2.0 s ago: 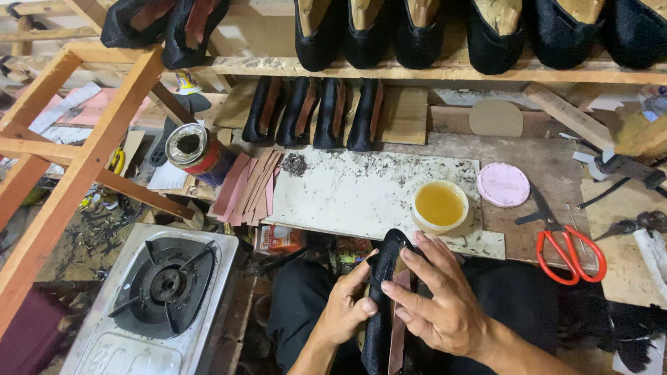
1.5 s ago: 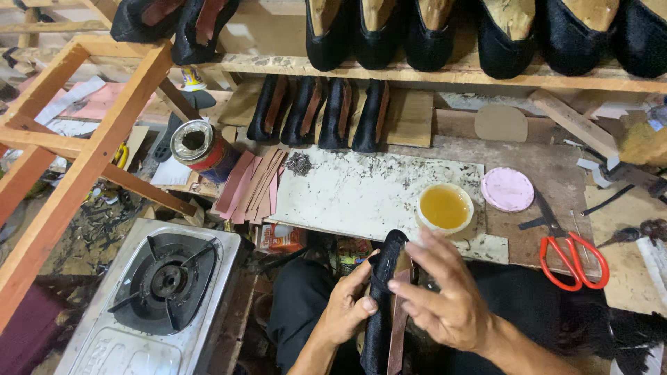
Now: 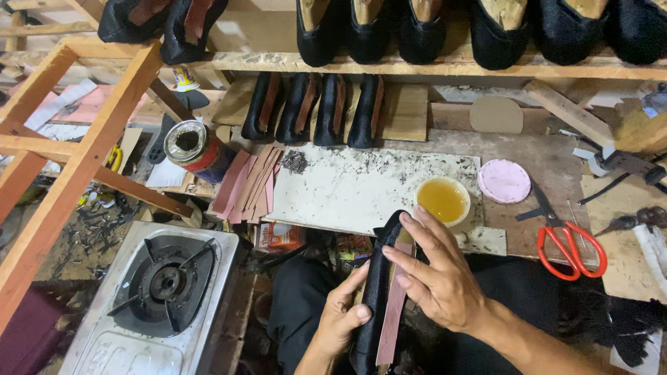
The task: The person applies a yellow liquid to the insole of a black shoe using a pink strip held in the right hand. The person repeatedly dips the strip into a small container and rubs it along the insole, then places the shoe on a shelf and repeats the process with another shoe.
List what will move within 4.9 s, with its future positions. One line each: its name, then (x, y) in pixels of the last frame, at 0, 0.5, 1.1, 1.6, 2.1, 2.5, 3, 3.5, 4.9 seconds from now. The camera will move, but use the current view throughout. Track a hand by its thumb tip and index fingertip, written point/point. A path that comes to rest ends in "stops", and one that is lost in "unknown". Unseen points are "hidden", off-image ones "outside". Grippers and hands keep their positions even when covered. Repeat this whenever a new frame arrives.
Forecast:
black shoe with pink strip: (382, 294) (375, 296) (387, 295) (389, 299) (380, 294) (374, 299) (390, 294) (396, 294) (377, 276)
left hand: (367, 308)/(371, 263) (355, 299)/(360, 265) (364, 304)/(376, 264) (368, 303)/(379, 265) (357, 286)/(371, 260) (350, 291)/(361, 266) (367, 290)/(381, 259) (371, 290)/(384, 259) (353, 277)/(364, 256)
right hand: (399, 275)/(385, 248) (424, 229)/(430, 207) (413, 281)/(406, 260) (407, 278)/(393, 260) (400, 284)/(400, 268) (438, 236)/(448, 217) (402, 315)/(386, 281) (407, 328)/(388, 306) (423, 273)/(421, 268)

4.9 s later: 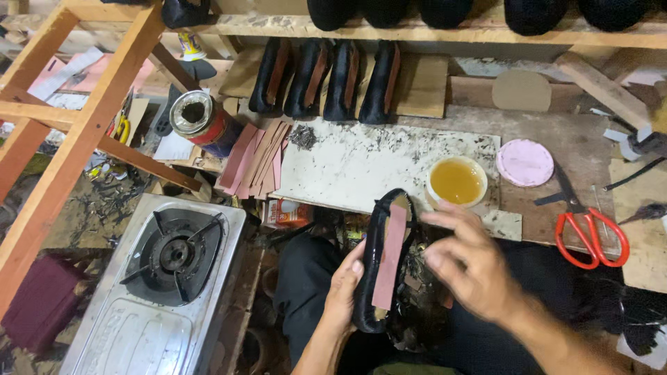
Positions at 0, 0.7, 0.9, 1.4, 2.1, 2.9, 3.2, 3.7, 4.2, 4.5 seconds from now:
black shoe with pink strip: (385, 260) (401, 267) (403, 275) (384, 263) (396, 243) (391, 258) (384, 256) (390, 267) (406, 285) (378, 261)
left hand: (359, 261)/(372, 239) (372, 277)/(385, 244) (377, 284)/(389, 248) (356, 266)/(368, 242) (370, 246)/(380, 221) (361, 249)/(384, 231) (357, 251)/(376, 231) (363, 281)/(376, 241) (374, 308)/(392, 264) (355, 291)/(353, 231)
right hand: (433, 260)/(431, 255) (406, 301)/(391, 281) (416, 268)/(403, 248) (439, 217)/(453, 188) (392, 324)/(377, 295) (386, 336)/(370, 319) (388, 347)/(372, 325) (396, 328)/(380, 303) (437, 256)/(426, 233) (420, 316)/(432, 252)

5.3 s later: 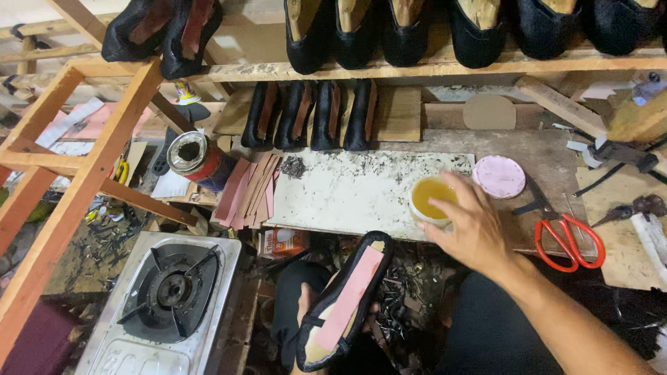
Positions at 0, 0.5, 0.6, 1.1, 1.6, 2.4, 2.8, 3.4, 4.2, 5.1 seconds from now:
black shoe with pink strip: (345, 302) (353, 297) (361, 295) (366, 297) (347, 295) (365, 292) (367, 294) (350, 287) (377, 288) (380, 292)
left hand: (308, 286)/(355, 277) (326, 288)/(352, 258) (332, 288)/(359, 257) (337, 291)/(362, 255) (316, 290)/(348, 258) (337, 289)/(364, 254) (337, 289)/(364, 256) (322, 279)/(350, 252) (351, 287)/(368, 250) (353, 288)/(371, 252)
right hand: (422, 231)/(428, 201) (421, 236)/(424, 234) (412, 252)/(408, 238) (402, 250)/(395, 230) (428, 221)/(439, 202) (396, 253)/(388, 228) (395, 256)/(387, 237) (409, 241)/(411, 227) (402, 266)/(396, 237) (402, 262)/(393, 245)

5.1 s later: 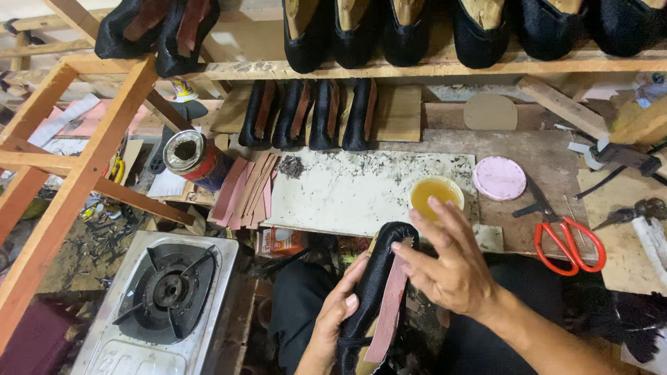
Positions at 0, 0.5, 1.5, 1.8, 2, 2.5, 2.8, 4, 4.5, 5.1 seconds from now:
black shoe with pink strip: (378, 302) (379, 301) (357, 292) (361, 290) (372, 289) (377, 290) (375, 290) (352, 285) (370, 280) (370, 281)
left hand: (350, 298)/(370, 260) (351, 305)/(368, 261) (328, 288)/(345, 254) (335, 292)/(344, 253) (344, 291)/(355, 250) (351, 297)/(364, 250) (346, 297)/(363, 250) (324, 292)/(331, 250) (344, 291)/(347, 246) (345, 282)/(350, 245)
right hand: (401, 272)/(392, 254) (409, 254)/(405, 239) (426, 229)/(437, 205) (430, 226)/(438, 224) (407, 272)/(400, 253) (390, 279)/(378, 254) (387, 301)/(374, 279) (425, 229)/(433, 226) (382, 302)/(366, 275) (374, 325)/(361, 304)

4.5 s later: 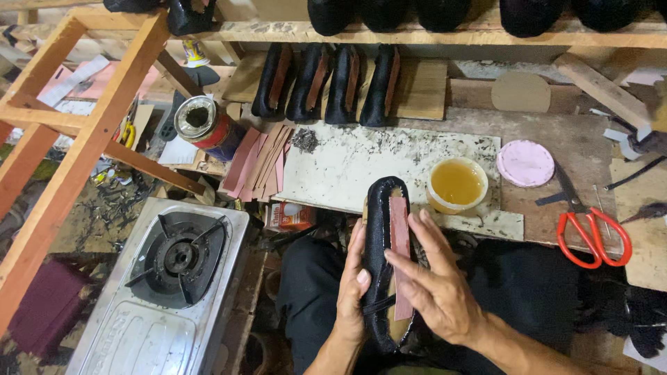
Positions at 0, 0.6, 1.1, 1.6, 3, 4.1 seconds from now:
left hand: (361, 274)/(364, 227) (361, 264)/(367, 226) (343, 264)/(361, 228) (360, 274)/(372, 227) (350, 261)/(362, 222) (365, 254)/(376, 222)
right hand: (401, 288)/(385, 259) (391, 310)/(379, 288) (446, 212)/(459, 183) (408, 283)/(396, 256) (452, 205)/(464, 188) (390, 315)/(375, 290)

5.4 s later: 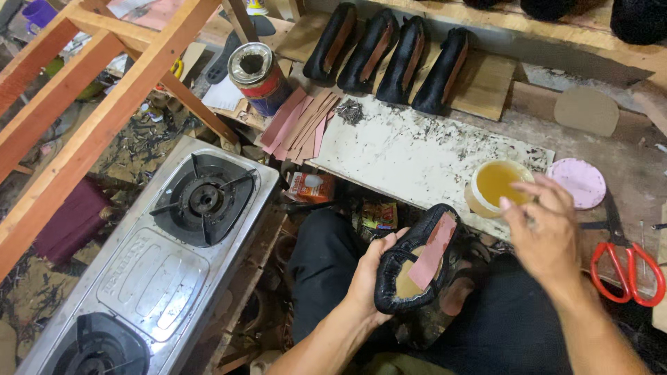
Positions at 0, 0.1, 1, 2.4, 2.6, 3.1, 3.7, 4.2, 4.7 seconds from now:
black shoe with pink strip: (417, 259) (419, 258) (419, 280) (417, 260) (419, 259) (420, 266) (395, 353) (391, 305) (460, 269)
left hand: (391, 235)/(422, 228) (391, 235)/(425, 225) (402, 247)/(428, 248) (397, 250)/(407, 219) (397, 258)/(406, 221) (394, 276)/(406, 226) (294, 326)/(409, 340) (362, 300)/(377, 278) (438, 242)/(462, 242)
right hand: (497, 208)/(505, 213) (481, 236)/(481, 238) (412, 319)/(398, 297) (413, 332)/(404, 309) (421, 321)/(413, 296) (439, 302)/(432, 278) outside/(502, 328) outside/(461, 342) (544, 353)/(560, 309)

